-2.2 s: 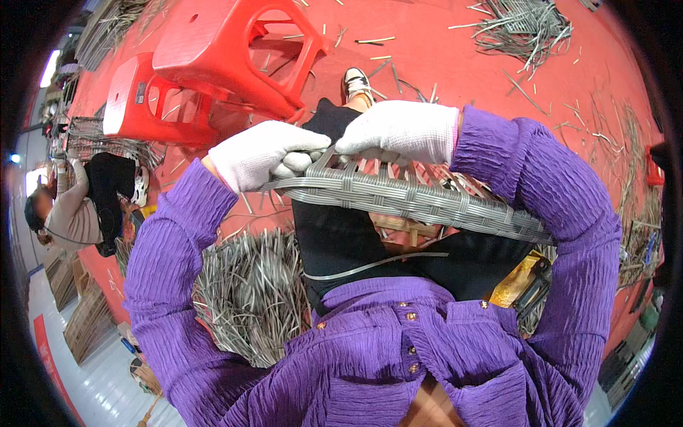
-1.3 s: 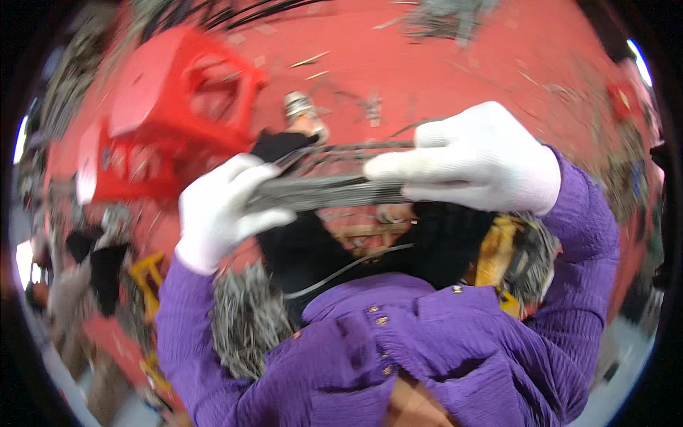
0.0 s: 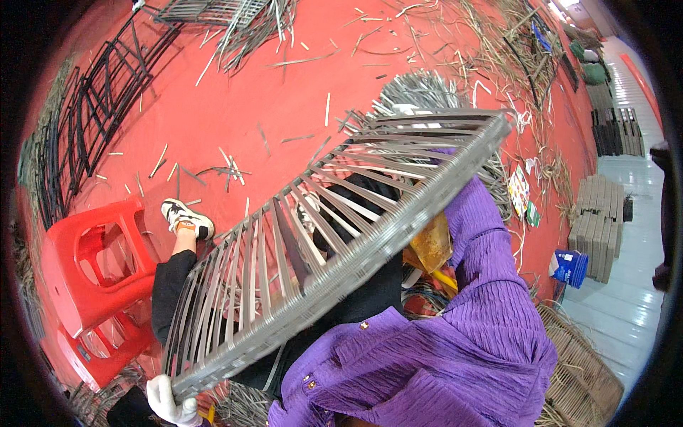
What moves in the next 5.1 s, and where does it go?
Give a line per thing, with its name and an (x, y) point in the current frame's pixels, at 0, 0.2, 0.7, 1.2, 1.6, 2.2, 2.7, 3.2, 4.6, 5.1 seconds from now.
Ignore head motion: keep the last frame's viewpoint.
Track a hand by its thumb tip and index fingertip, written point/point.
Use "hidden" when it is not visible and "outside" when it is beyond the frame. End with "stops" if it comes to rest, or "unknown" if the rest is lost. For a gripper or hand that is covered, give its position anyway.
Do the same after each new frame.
grey woven wicker panel: (320, 235) (319, 235) (282, 260) (222, 351) (223, 357) (306, 272) (333, 216) (317, 224) (206, 361) (220, 332)
left hand: (192, 401)/(155, 372) (194, 405)/(159, 376) (200, 377)/(167, 355) (196, 365)/(166, 339) (193, 362)/(163, 338) (170, 362)/(152, 347) (184, 378)/(152, 353) (196, 394)/(160, 374) (195, 363)/(161, 346) (214, 378)/(175, 349)
right hand: (438, 151)/(433, 138) (448, 163)/(444, 151) (534, 77)/(535, 60) (186, 364)/(177, 342) (184, 360)/(178, 349) (508, 98)/(492, 75) (479, 98)/(467, 78) (416, 138)/(416, 133) (190, 364)/(175, 341) (208, 315)/(200, 319)

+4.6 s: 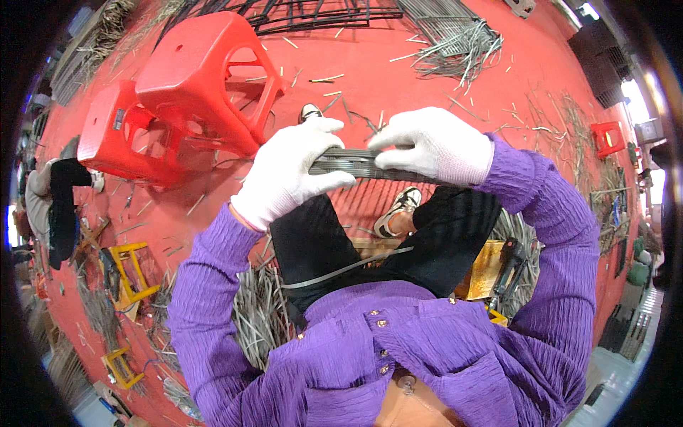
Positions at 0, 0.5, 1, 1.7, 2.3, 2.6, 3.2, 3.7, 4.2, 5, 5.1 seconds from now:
grey woven wicker panel: (376, 179) (399, 176) (391, 178) (417, 169) (417, 180) (438, 161) (391, 147) (387, 144) (376, 149) (394, 153) (400, 152)
left hand: (341, 180)/(338, 139) (349, 203)/(347, 152) (341, 197)/(342, 153) (391, 187)/(387, 138) (374, 175)/(382, 136) (371, 150)/(363, 123) (307, 133)/(302, 90) (358, 168)/(352, 107) (351, 163)/(339, 121) (383, 167)/(379, 127) (387, 166)/(378, 127)
right hand: (380, 162)/(373, 144) (373, 168)/(352, 169) (366, 156)/(375, 162) (403, 157)/(386, 156) (416, 167)/(414, 153) (563, 116)/(562, 113) (350, 106)/(350, 100) (367, 115)/(357, 113) (374, 129)/(364, 132) (390, 147)/(383, 145) (395, 128)/(392, 127)

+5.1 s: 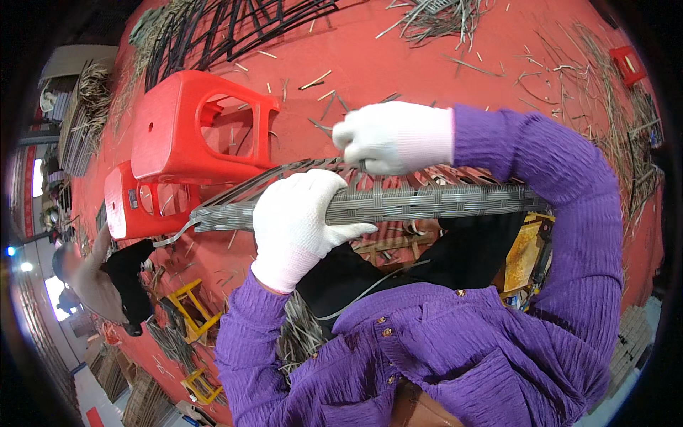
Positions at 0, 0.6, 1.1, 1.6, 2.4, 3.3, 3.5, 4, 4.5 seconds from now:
grey woven wicker panel: (379, 197) (410, 193) (406, 196) (419, 189) (458, 185) (496, 178) (512, 170) (520, 174) (485, 165)
left hand: (363, 225)/(340, 188) (402, 229)/(396, 175) (397, 227)/(387, 177) (394, 222)/(400, 170) (458, 212)/(467, 161) (509, 200)/(518, 149) (505, 197)/(512, 155) (535, 197)/(545, 156) (556, 200)/(579, 162)
right hand: (371, 165)/(369, 160) (405, 178)/(382, 178) (418, 173)/(404, 169) (468, 189)/(465, 179) (487, 171)/(464, 166) (510, 163)/(497, 159) (538, 162)/(543, 161) (537, 158)/(529, 155) (569, 170)/(557, 165)

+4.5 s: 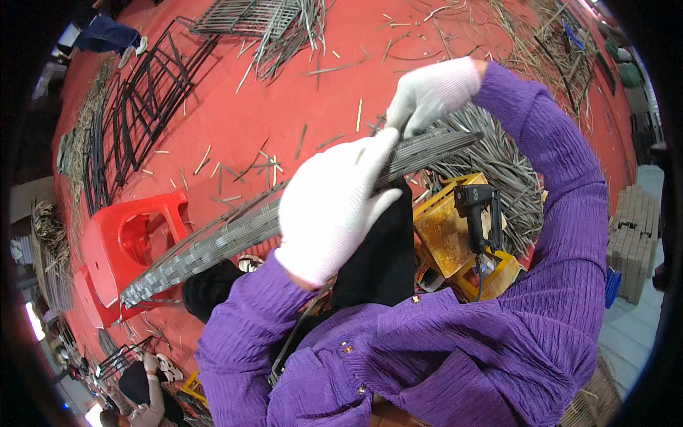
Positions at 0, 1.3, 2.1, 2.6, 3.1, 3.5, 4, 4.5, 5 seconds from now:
grey woven wicker panel: (272, 213) (242, 236) (223, 227) (230, 201) (240, 185) (243, 191) (240, 142) (228, 154) (154, 246)
left hand: (388, 193)/(389, 133) (384, 145)/(383, 114) (141, 267)/(118, 251) (158, 265)/(148, 254) (182, 292)/(185, 293) (196, 312)/(174, 313) (206, 276)/(196, 267) (208, 281)/(197, 273) (324, 261)/(238, 253)
right hand: (409, 139)/(394, 142) (437, 113)/(430, 61) (359, 145)/(336, 98) (338, 126)/(325, 83) (314, 108)/(309, 73) (303, 94)/(300, 62) (327, 66)/(328, 38) (285, 83)/(287, 44) (170, 246)/(169, 218)

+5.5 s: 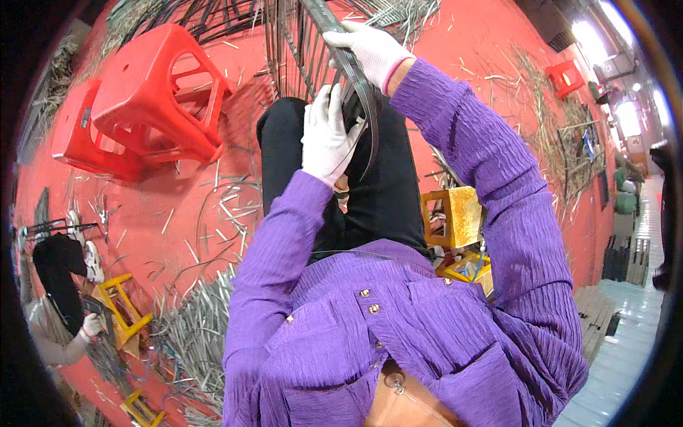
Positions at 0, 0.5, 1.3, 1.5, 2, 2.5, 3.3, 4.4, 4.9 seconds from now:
grey woven wicker panel: (309, 43) (336, 42) (331, 10) (336, 27) (353, 59) (351, 68) (328, 66) (311, 54) (304, 47)
black pneumatic staple gun: (492, 207) (492, 207) (492, 207) (492, 207) (492, 207) (492, 207) (496, 184) (360, 195) (399, 179)
left hand: (357, 123)/(336, 85) (347, 101)/(360, 84) (348, 98)/(342, 83) (353, 99)/(353, 89) (341, 124)/(357, 124) (357, 117)/(357, 122) (342, 110)/(338, 112) (318, 121)/(319, 112) (312, 126)/(299, 110)
right hand: (323, 35)/(322, 37) (393, 104)/(373, 104) (389, 91)/(361, 105) (392, 102)/(367, 136) (415, 152)/(384, 173) (372, 215)/(369, 209) (486, 198)/(485, 197) (371, 205)/(370, 159) (400, 201)/(411, 163)

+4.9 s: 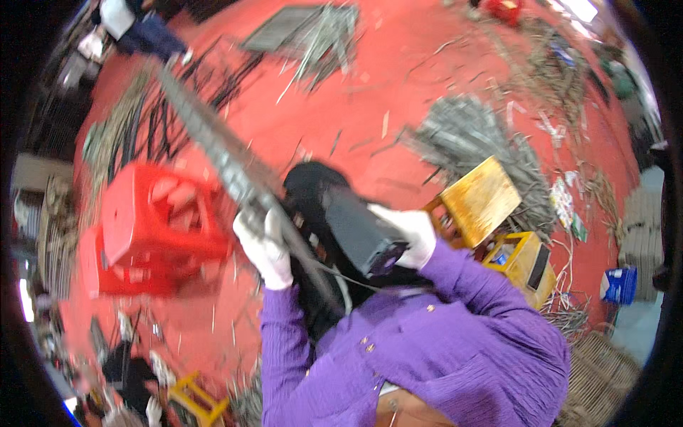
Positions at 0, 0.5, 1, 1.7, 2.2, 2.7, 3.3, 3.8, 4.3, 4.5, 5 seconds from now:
grey woven wicker panel: (224, 155) (219, 127) (234, 93) (247, 141) (254, 152) (218, 102) (226, 117) (244, 136) (251, 139) (251, 142) (253, 145)
black pneumatic staple gun: (361, 230) (414, 192) (396, 189) (408, 222) (365, 238) (372, 227) (371, 231) (362, 230) (350, 239) (340, 251) (325, 251)
left hand: (269, 216)/(253, 207) (159, 87)/(185, 69) (141, 12)/(153, 13) (294, 203)/(303, 209) (255, 211)/(257, 211) (105, 14)/(117, 9) (243, 161)/(253, 163) (271, 181)/(262, 191) (280, 175)/(259, 177) (279, 176)/(258, 178) (278, 177)/(258, 183)
right hand: (376, 244)/(366, 207) (402, 216)/(405, 203) (397, 209)/(399, 204) (408, 244)/(401, 225) (388, 248)/(375, 211) (383, 241)/(377, 208) (384, 243)/(379, 208) (378, 243)/(371, 206) (376, 250)/(361, 213) (370, 247)/(346, 218) (363, 249)/(339, 220)

